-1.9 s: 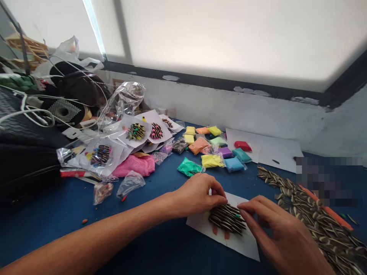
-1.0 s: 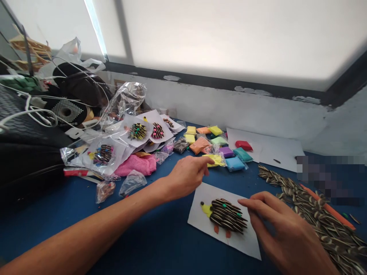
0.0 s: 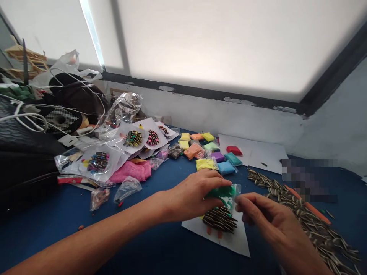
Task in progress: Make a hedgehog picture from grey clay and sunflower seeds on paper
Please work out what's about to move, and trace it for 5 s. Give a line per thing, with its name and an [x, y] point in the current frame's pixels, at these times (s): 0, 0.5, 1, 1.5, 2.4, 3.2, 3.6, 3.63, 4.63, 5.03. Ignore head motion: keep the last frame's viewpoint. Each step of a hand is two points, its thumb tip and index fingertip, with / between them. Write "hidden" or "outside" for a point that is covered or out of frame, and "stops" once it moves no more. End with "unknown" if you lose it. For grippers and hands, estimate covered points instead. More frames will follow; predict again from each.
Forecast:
bag of green clay: [224, 195] [226, 198] [227, 198] [244, 190] [238, 191] [238, 191] [238, 196] [238, 196] [243, 203] [242, 200]
left hand: [222, 203]/[234, 186] [225, 206]/[234, 189] [226, 207]/[237, 190] [242, 196]/[247, 189] [241, 197]/[244, 194] [237, 198]/[244, 188] [236, 199]/[240, 201] [236, 199]/[240, 202] [240, 201]/[241, 204] [236, 192]/[235, 200]
right hand: [236, 199]/[231, 204] [234, 203]/[229, 203] [235, 202]/[228, 203] [247, 195]/[237, 196] [244, 194]/[244, 207] [243, 199]/[249, 203] [243, 202]/[240, 194] [242, 202]/[239, 194] [240, 200]/[237, 202] [249, 197]/[248, 207]

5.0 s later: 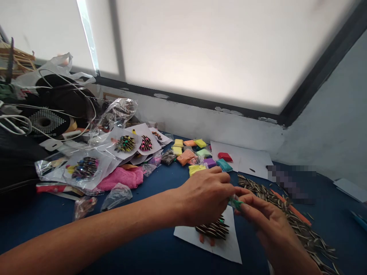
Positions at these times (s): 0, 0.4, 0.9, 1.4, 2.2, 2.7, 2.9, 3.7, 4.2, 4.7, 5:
bag of green clay: [232, 202] [200, 167] [186, 166] [173, 166] stops
small green clay piece: [238, 204] [249, 194] [243, 201] [238, 199] [238, 200] [237, 201] [237, 202] [243, 206] [240, 207] [236, 208] [234, 209]
small green clay piece: hidden hidden hidden hidden hidden [234, 196] [234, 198] [237, 205] hidden hidden hidden
left hand: [227, 195]/[225, 204] [204, 169]/[205, 165] [189, 171]/[189, 164] [238, 197]/[235, 198] [242, 193]/[225, 193] [245, 200]/[232, 195] [244, 197]/[233, 201] [242, 212]/[234, 210] [227, 180]/[233, 178] [231, 191]/[222, 193] [220, 200]/[209, 201]
right hand: [238, 200]/[237, 211] [259, 193]/[248, 190] [242, 195]/[244, 197] [236, 200]/[235, 194] [247, 198]/[241, 214] [238, 200]/[236, 198] [235, 203]/[233, 196] [242, 203]/[245, 209] [233, 203]/[228, 206] [229, 210]/[226, 202] [228, 208]/[228, 220]

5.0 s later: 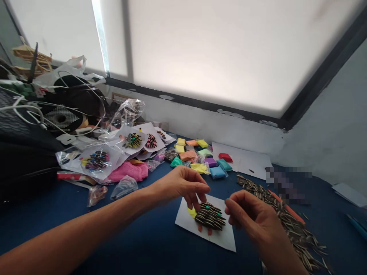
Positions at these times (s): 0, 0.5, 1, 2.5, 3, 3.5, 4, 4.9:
small green clay piece: [230, 203] [227, 205] [226, 208] [218, 214] [217, 215] [216, 217] [215, 219] hidden
left hand: [218, 191]/[208, 194] [212, 198]/[209, 195] [210, 199]/[212, 195] [215, 203]/[212, 205] [211, 204]/[209, 205] [206, 208]/[205, 206] [206, 210]/[206, 210] [206, 210]/[205, 209]
right hand: [225, 200]/[225, 212] [223, 208]/[219, 204] [221, 208]/[219, 205] [220, 219]/[218, 224] [218, 218]/[213, 220] stops

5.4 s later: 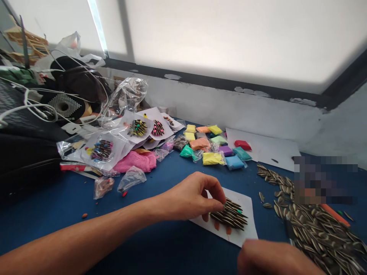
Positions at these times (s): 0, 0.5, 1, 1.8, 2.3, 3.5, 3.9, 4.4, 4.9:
small green clay piece: hidden hidden hidden [229, 212] [226, 212] [227, 212] [234, 215] [244, 220] [239, 218]
left hand: [225, 209]/[225, 205] [230, 204]/[230, 207] [248, 216]/[233, 223] [220, 200]/[228, 203] [219, 209]/[228, 214] [218, 211]/[224, 222] [220, 214]/[230, 225] [220, 214]/[226, 227] [220, 216]/[227, 227]

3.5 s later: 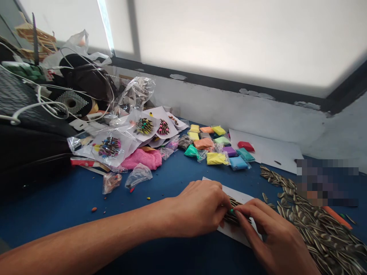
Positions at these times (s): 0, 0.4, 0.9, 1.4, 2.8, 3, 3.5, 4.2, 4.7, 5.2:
white paper with seed hedgehog: [231, 215] [231, 215] [231, 215] [231, 215] [231, 215] [231, 215] [231, 215] [233, 214] [238, 214] [241, 215]
small green clay piece: [232, 211] [239, 214] [249, 219] [243, 217] [243, 217] [244, 218] [244, 218] [244, 218] [248, 218] [251, 219]
small green clay piece: hidden hidden hidden hidden hidden [231, 213] [231, 213] [231, 213] [236, 213] [239, 216]
left hand: [224, 210]/[229, 220] [225, 212]/[235, 223] [226, 213]/[232, 225] [226, 214]/[232, 225] [224, 216]/[232, 227] [224, 210]/[228, 214] [216, 236]/[230, 185] unknown
right hand: [238, 215]/[235, 215] [245, 212]/[240, 206] [250, 216]/[248, 216] [246, 217]/[241, 210] [248, 218]/[247, 216] [256, 212]/[252, 209] [260, 206]/[252, 199] [255, 206]/[258, 219] [256, 204]/[251, 214] [257, 202]/[251, 212]

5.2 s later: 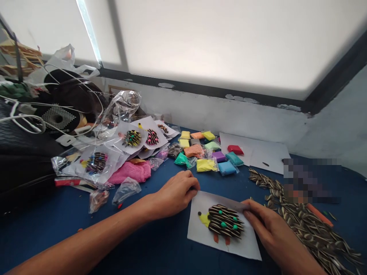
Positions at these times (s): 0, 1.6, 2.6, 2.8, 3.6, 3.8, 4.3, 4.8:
white paper with seed hedgehog: [224, 224] [221, 199] hidden hidden hidden [178, 134] stops
bag of green clay: [183, 160] [183, 160] [183, 160] [183, 160] [183, 160] [183, 160] [193, 163] [196, 169]
small green clay piece: [235, 227] [233, 203] hidden hidden hidden hidden hidden hidden
small green clay piece: [224, 225] [222, 197] hidden hidden hidden hidden hidden hidden
bag of peach-orange clay: [194, 150] [194, 150] [194, 150] [194, 150] [194, 150] [194, 150] [194, 150] [204, 153]
left hand: [195, 192]/[199, 194] [196, 162]/[197, 175] [205, 179]/[204, 181] [205, 179]/[204, 182] [204, 180]/[204, 184] [205, 182]/[204, 184] [200, 172]/[199, 160] [204, 167]/[203, 157]
right hand: [241, 209]/[237, 218] [239, 193]/[233, 195] unknown

